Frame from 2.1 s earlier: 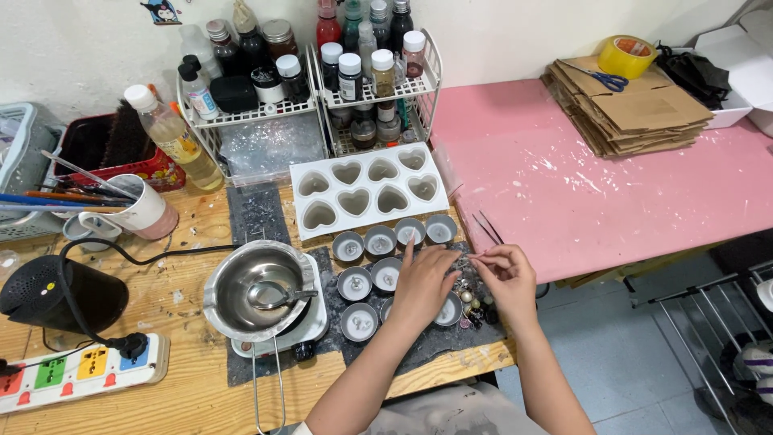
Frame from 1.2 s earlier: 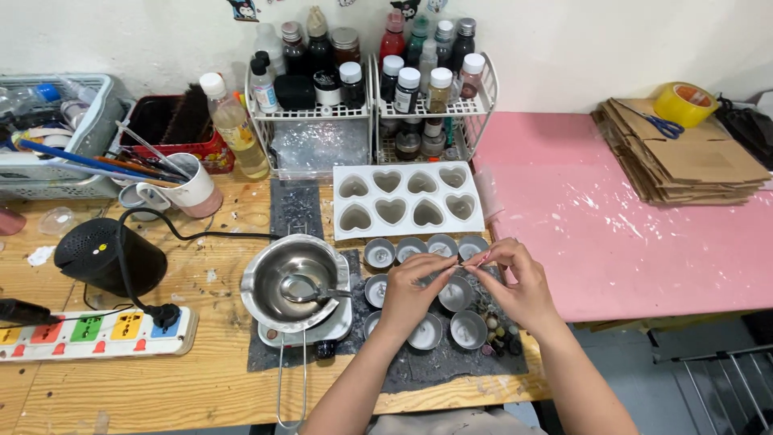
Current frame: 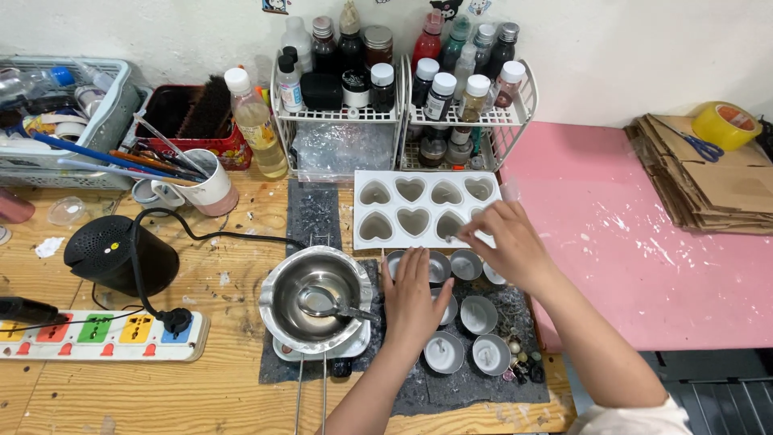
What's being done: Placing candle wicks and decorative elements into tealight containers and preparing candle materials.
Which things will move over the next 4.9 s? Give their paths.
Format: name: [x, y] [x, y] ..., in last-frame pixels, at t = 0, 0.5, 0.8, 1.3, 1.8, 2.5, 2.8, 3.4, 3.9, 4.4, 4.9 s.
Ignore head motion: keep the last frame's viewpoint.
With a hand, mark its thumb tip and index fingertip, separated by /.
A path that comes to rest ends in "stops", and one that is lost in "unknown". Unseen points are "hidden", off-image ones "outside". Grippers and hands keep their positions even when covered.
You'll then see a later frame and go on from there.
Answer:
short candle wick with metal base: [454, 237] [414, 189] hidden hidden hidden hidden hidden [410, 189] stops
left hand: [450, 281]/[422, 251] [453, 281]/[416, 251] [450, 279]/[416, 252] [450, 280]/[418, 255] [451, 280]/[419, 256] [450, 283]/[420, 257] [450, 282]/[421, 257] [451, 283]/[421, 258] [465, 303]/[470, 286] [492, 333]/[496, 322] [500, 332]/[503, 320]
right hand: [465, 239]/[473, 226] [420, 186]/[424, 175] [409, 182]/[409, 174] [410, 182]/[409, 175] [409, 182]/[408, 175] [410, 183]/[408, 174] [409, 183]/[407, 174] [415, 188]/[413, 172] [529, 274]/[535, 261] [522, 323]/[527, 307] [510, 334]/[515, 325]

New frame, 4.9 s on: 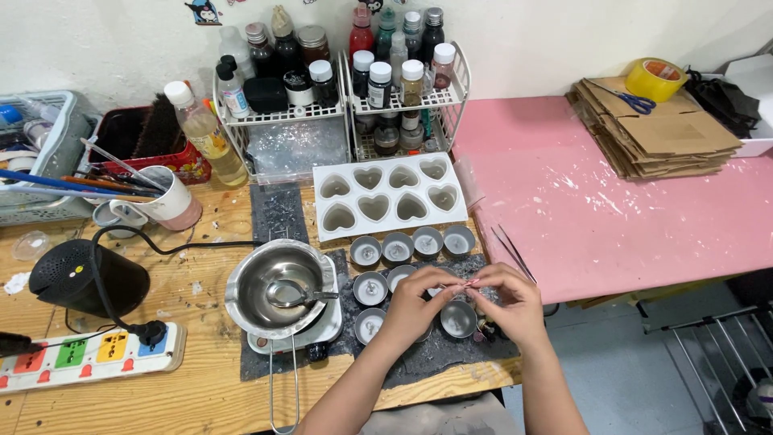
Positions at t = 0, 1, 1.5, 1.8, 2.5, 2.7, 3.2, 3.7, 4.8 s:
short candle wick with metal base: [467, 285] [454, 272] [454, 271] [453, 279] [456, 281] [455, 281] [454, 274] [448, 251] [368, 205]
left hand: [457, 292]/[460, 281] [444, 272]/[445, 263] [444, 277]/[445, 270] [448, 282]/[446, 278] [451, 289]/[447, 281] [450, 288]/[446, 282] [451, 290]/[446, 270] [429, 274]/[408, 244] [412, 259]/[380, 239]
right hand: [471, 294]/[474, 285] [457, 281]/[472, 263] [457, 283]/[465, 269] [457, 289]/[465, 273] [463, 285]/[472, 271] [462, 286]/[473, 276] [464, 278]/[477, 267] [457, 253]/[471, 241] [371, 206]/[371, 193]

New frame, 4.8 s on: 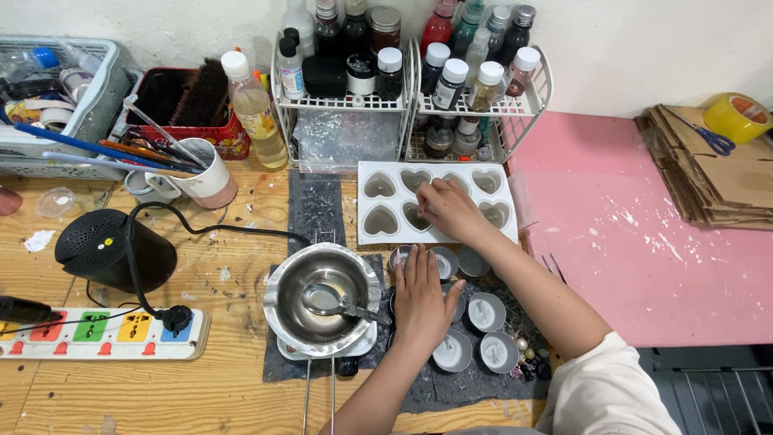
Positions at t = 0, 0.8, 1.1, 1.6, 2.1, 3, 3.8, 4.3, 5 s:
left hand: [461, 281]/[427, 253] [463, 284]/[429, 255] [463, 285]/[430, 256] [465, 286]/[431, 257] [465, 289]/[432, 258] [512, 373]/[517, 339] [502, 396]/[504, 375] [509, 379]/[510, 360] [505, 358]/[506, 357]
right hand: [421, 214]/[424, 201] [422, 212]/[427, 198] [422, 213]/[426, 199] [420, 215]/[421, 202] [429, 209]/[435, 194] [528, 349]/[540, 337] [539, 345]/[543, 331] [528, 369]/[537, 355] [518, 381]/[535, 366]

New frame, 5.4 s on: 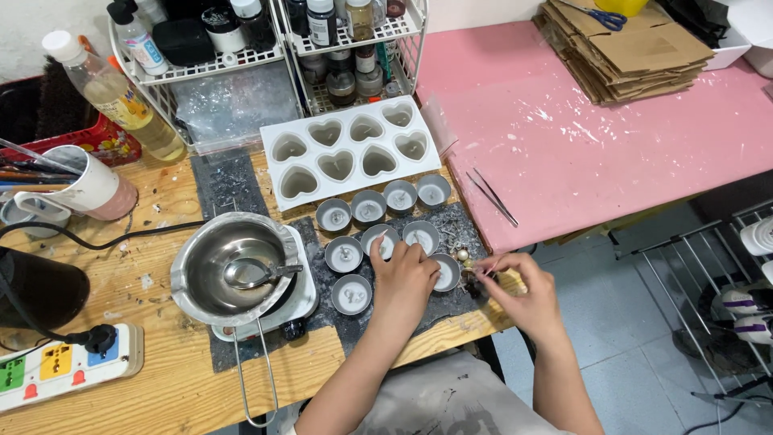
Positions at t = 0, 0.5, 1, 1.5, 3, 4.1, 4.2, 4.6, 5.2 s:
small pink charm: [478, 271] [452, 268] hidden hidden [444, 272] stops
left hand: [435, 275]/[434, 274] [437, 277]/[433, 274] [436, 277]/[431, 276] [437, 277]/[433, 275] [455, 301]/[458, 291] [427, 294]/[424, 266] [427, 298]/[427, 274] [442, 303]/[435, 275] [438, 304]/[433, 276]
right hand: [482, 277]/[496, 266] [457, 277]/[462, 261] [450, 274]/[451, 260] [449, 273]/[453, 258] [480, 278]/[492, 279] [482, 272]/[501, 270] [469, 269]/[488, 266] [450, 279]/[468, 268] [454, 274]/[470, 263]

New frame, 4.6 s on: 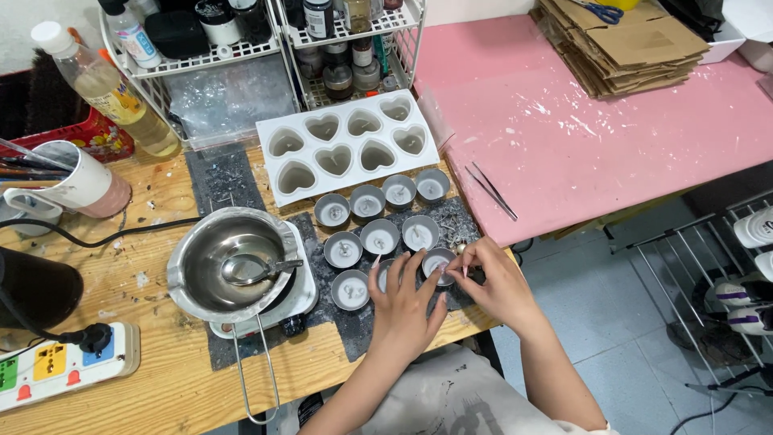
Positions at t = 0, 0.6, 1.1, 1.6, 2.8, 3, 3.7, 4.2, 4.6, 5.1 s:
small yellow charm: hidden hidden hidden [472, 254] [409, 275] [402, 255] hidden hidden [384, 242] [384, 242]
left hand: [443, 298]/[436, 270] [439, 298]/[434, 271] [441, 302]/[443, 276] [431, 300]/[428, 272] [376, 326]/[358, 287] [384, 336]/[369, 300] [385, 302]/[375, 264] [386, 301]/[375, 262] [385, 300]/[374, 262] [413, 296]/[413, 267]
right hand: [451, 274]/[469, 263] [455, 269]/[470, 258] [475, 260]/[493, 248] [475, 255]/[497, 246] [412, 282]/[431, 269] [405, 261]/[424, 249] [389, 236]/[387, 233] [385, 234]/[385, 230] [413, 230]/[414, 222] [472, 267]/[483, 254]

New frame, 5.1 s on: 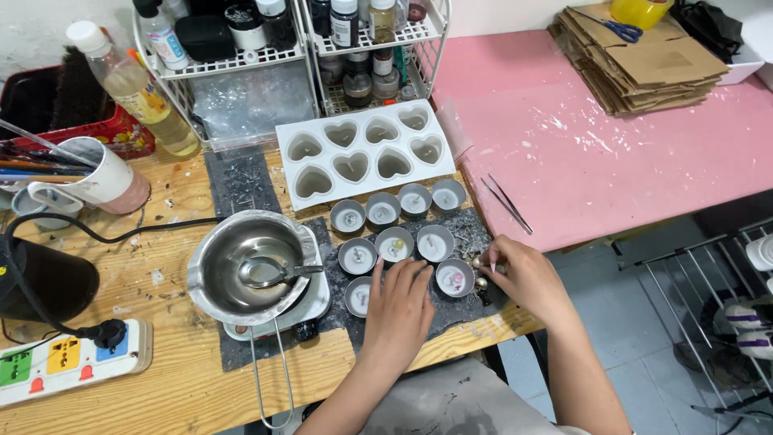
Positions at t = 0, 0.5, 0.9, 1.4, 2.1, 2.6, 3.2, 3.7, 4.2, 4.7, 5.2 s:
small orange charm: hidden [470, 259] [448, 242] hidden hidden hidden hidden [436, 242] stops
small dark charm: hidden hidden hidden hidden hidden hidden hidden [506, 267] [506, 267] [498, 267] [418, 293]
left hand: [426, 299]/[427, 270] [440, 296]/[442, 272] [438, 288]/[434, 256] [437, 272]/[429, 228] [438, 270]/[428, 229] [434, 268]/[420, 219] [435, 270]/[425, 220] [436, 269]/[432, 224] [436, 273]/[437, 232] [425, 293]/[432, 274] [391, 348]/[390, 331]
right hand: [485, 271]/[497, 259] [472, 263]/[486, 255] [457, 241]/[479, 237] [445, 237]/[449, 228] [446, 233]/[448, 227] [451, 241]/[452, 226] [450, 247]/[457, 237] [498, 233]/[518, 230] [511, 272]/[524, 265] [501, 271]/[515, 264] [424, 301]/[446, 289]

